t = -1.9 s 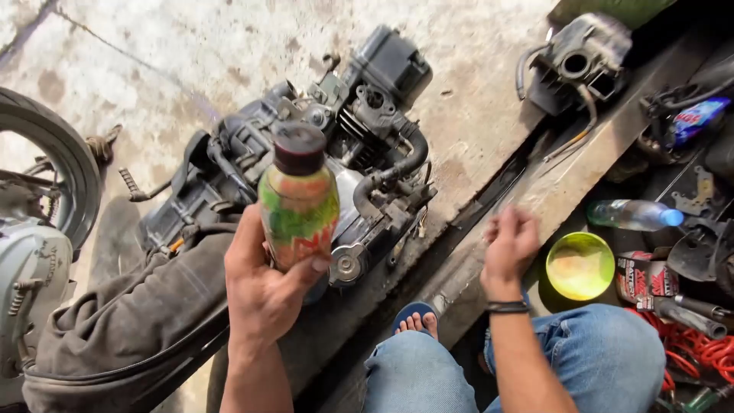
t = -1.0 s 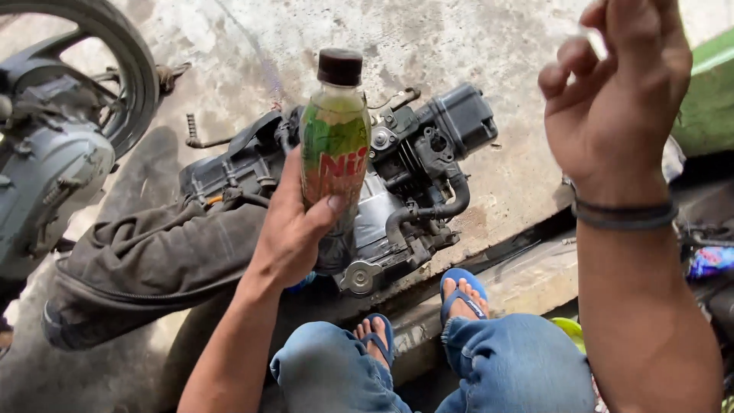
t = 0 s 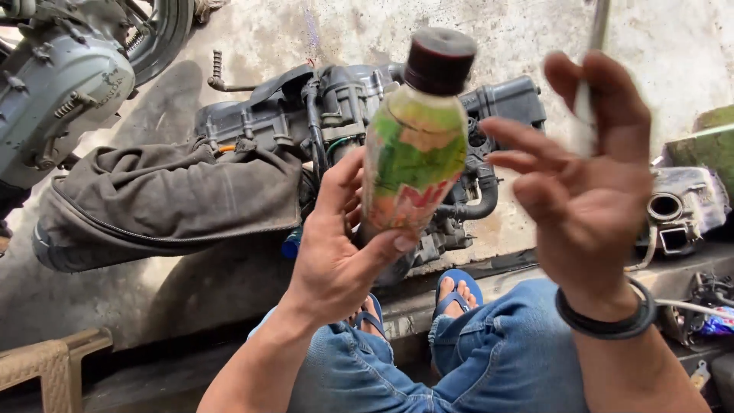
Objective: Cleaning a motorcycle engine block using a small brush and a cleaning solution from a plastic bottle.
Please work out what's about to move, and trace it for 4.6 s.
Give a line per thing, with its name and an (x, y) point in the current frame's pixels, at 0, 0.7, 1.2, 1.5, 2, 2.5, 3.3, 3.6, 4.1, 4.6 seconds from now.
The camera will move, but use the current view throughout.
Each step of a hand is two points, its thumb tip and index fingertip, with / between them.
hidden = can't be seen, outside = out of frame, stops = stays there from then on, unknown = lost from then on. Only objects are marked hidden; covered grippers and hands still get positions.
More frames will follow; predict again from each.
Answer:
plastic bottle with green label: (411, 170) (482, 150) (316, 195) (301, 201) (329, 228) (315, 195) (325, 185) (327, 191) (322, 192) (328, 190)
small toothbrush: (594, 57) (578, 84) (567, 102) (637, 185) (540, 247) (563, 213) (560, 200) (538, 195) (469, 181) (467, 177)
left hand: (414, 237)/(378, 143) (382, 268)/(364, 175) (201, 236)/(250, 197) (210, 209)/(248, 188) (266, 243)/(276, 221) (237, 217)/(257, 191) (278, 199)/(261, 182) (291, 202)/(256, 187) (258, 208)/(270, 196) (250, 207)/(274, 202)
right hand: (522, 182)/(602, 59) (407, 264)/(591, 96) (491, 205)/(583, 96) (670, 219)/(662, 201) (575, 246)/(559, 238) (606, 212)/(587, 205) (587, 212)/(577, 197) (558, 204)/(558, 191) (485, 185)/(481, 173) (472, 181)/(474, 172)

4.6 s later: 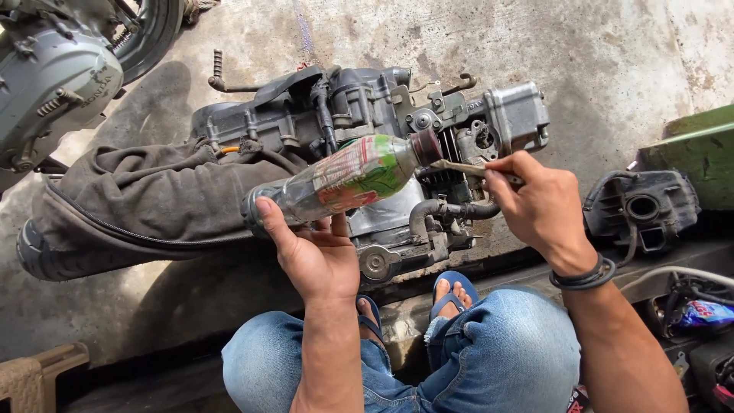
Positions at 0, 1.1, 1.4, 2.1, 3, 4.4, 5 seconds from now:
plastic bottle with green label: (341, 182) (326, 196) (313, 192) (322, 195) (333, 196) (354, 185) (349, 189)
small toothbrush: (476, 171) (458, 166) (465, 161) (462, 166) (460, 178) hidden hidden
left hand: (263, 198)/(284, 195) (231, 219)/(259, 203) (225, 221)/(251, 205) (236, 228)/(262, 209) (249, 230)/(280, 200) (261, 210)/(285, 197) (261, 209)/(284, 196)
right hand: (482, 175)/(483, 167) (475, 169)/(480, 166) (474, 171)/(478, 169) (474, 172)/(477, 171) (475, 179)/(487, 179) (476, 190)/(476, 192) (477, 188)/(473, 186)

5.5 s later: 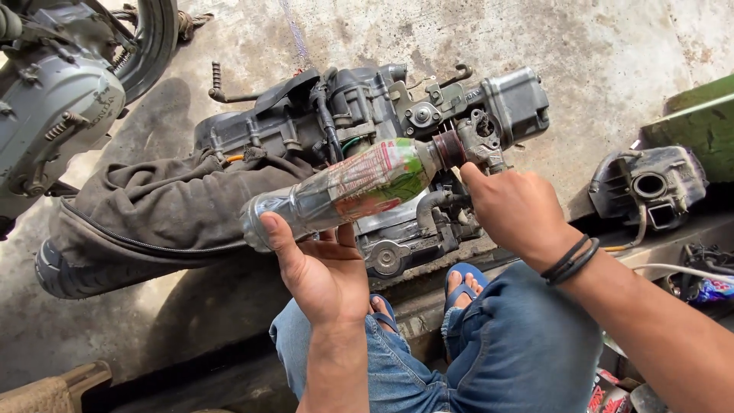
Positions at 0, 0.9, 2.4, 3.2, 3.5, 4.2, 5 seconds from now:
plastic bottle with green label: (351, 189) (351, 190) (346, 190) (345, 191) (345, 195) (348, 193) (335, 195)
small toothbrush: hidden (467, 178) hidden (460, 177) (463, 180) (480, 185) hidden
left hand: (268, 214)/(289, 202) (270, 212)/(291, 196) (264, 227)/(289, 195) (264, 227)/(283, 195) (266, 231)/(285, 198) (266, 227)/(287, 196) (255, 233)/(275, 196)
right hand: (491, 185)/(476, 175) (502, 183)/(482, 181) (457, 175)/(463, 162) (467, 174)/(468, 170) (471, 173)/(465, 172) (494, 188)/(491, 170) (449, 164)/(434, 149)

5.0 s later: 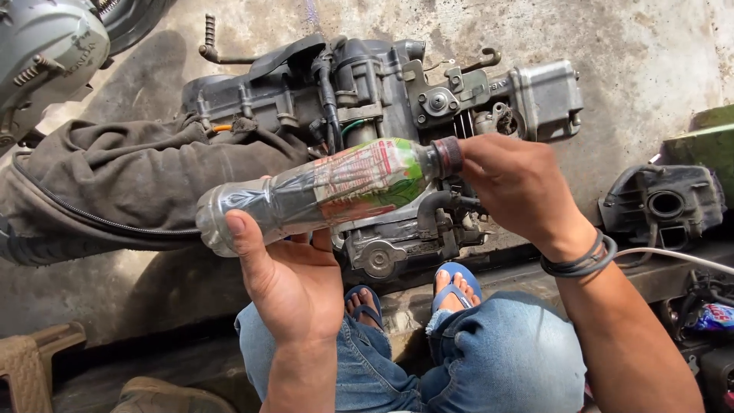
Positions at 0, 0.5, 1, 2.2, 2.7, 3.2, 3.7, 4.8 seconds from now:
plastic bottle with green label: (330, 192) (330, 195) (320, 198) (328, 193) (323, 202) (327, 204) (353, 209) (278, 223)
small toothbrush: hidden hidden hidden hidden hidden (537, 156) (535, 231) (564, 185)
left hand: (233, 228)/(263, 184) (232, 230)/(268, 190) (222, 235)/(254, 191) (230, 235)/(264, 190) (226, 240)/(265, 196) (238, 227)/(267, 195) (262, 219)/(293, 193) (171, 249)/(215, 223)
right hand: (460, 169)/(446, 151) (455, 171)/(435, 149) (439, 167)/(425, 157) (459, 177)/(439, 160) (456, 170)/(446, 157) (570, 153)/(587, 141) (572, 243)/(581, 236) (576, 204)/(576, 187)

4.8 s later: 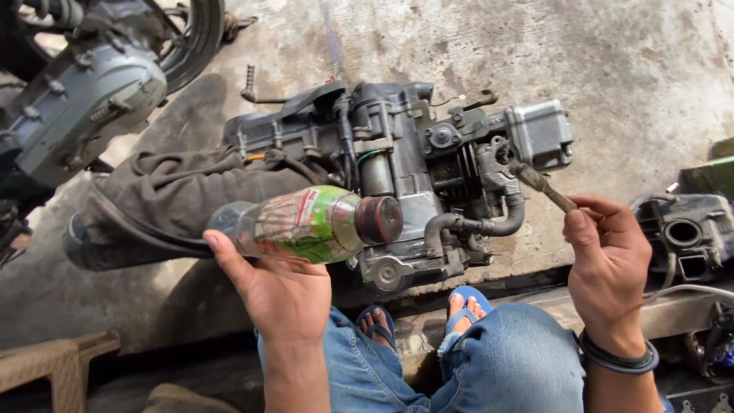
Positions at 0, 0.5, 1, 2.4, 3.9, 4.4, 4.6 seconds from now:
plastic bottle with green label: (300, 226) (250, 267) (282, 287) (347, 220) (338, 233) stops
small toothbrush: (562, 201) (545, 183) (490, 227) (499, 240) (493, 231) (469, 238) (487, 237)
left hand: (212, 242)/(249, 223) (175, 292)/(207, 262) (220, 304)/(247, 285) (314, 222)/(286, 201) (278, 242)/(293, 220) stops
right hand: (573, 218)/(574, 203) (548, 202)/(556, 186) (503, 238)/(504, 221) (517, 251)/(520, 237) (503, 236)/(503, 225) (485, 241)/(484, 229) (501, 239)/(498, 226)

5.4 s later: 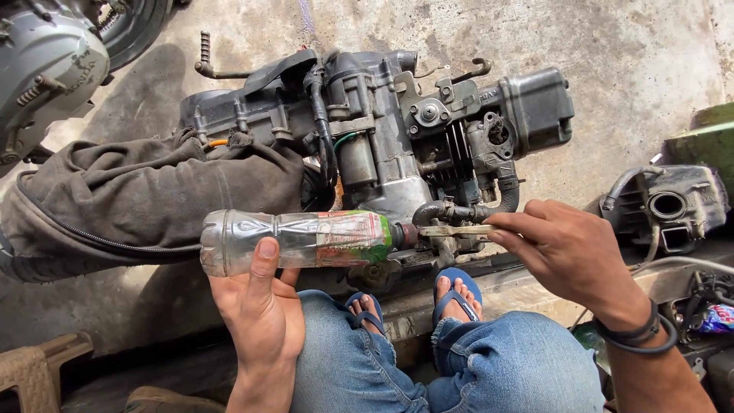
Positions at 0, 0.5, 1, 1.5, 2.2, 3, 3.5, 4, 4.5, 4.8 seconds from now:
small toothbrush: (476, 231) (472, 232) (458, 236) (476, 232) (493, 225) (483, 237) (482, 241) (482, 245) (461, 239) (486, 234)
left hand: (268, 252)/(234, 222) (248, 249)/(255, 222) (248, 251)/(265, 224) (249, 254)/(258, 222) (245, 257)/(256, 225) (253, 254)/(256, 226) (244, 257)/(254, 231) (235, 259)/(259, 225) (236, 265)/(257, 227) (232, 266)/(251, 229)
right hand: (492, 235)/(489, 222) (488, 239)/(486, 225) (477, 240)/(475, 227) (490, 239)/(488, 227) (499, 240)/(499, 229) (495, 246)/(493, 231) (496, 251)/(494, 238) (498, 254)/(498, 241) (482, 245)/(482, 230) (502, 244)/(501, 228)

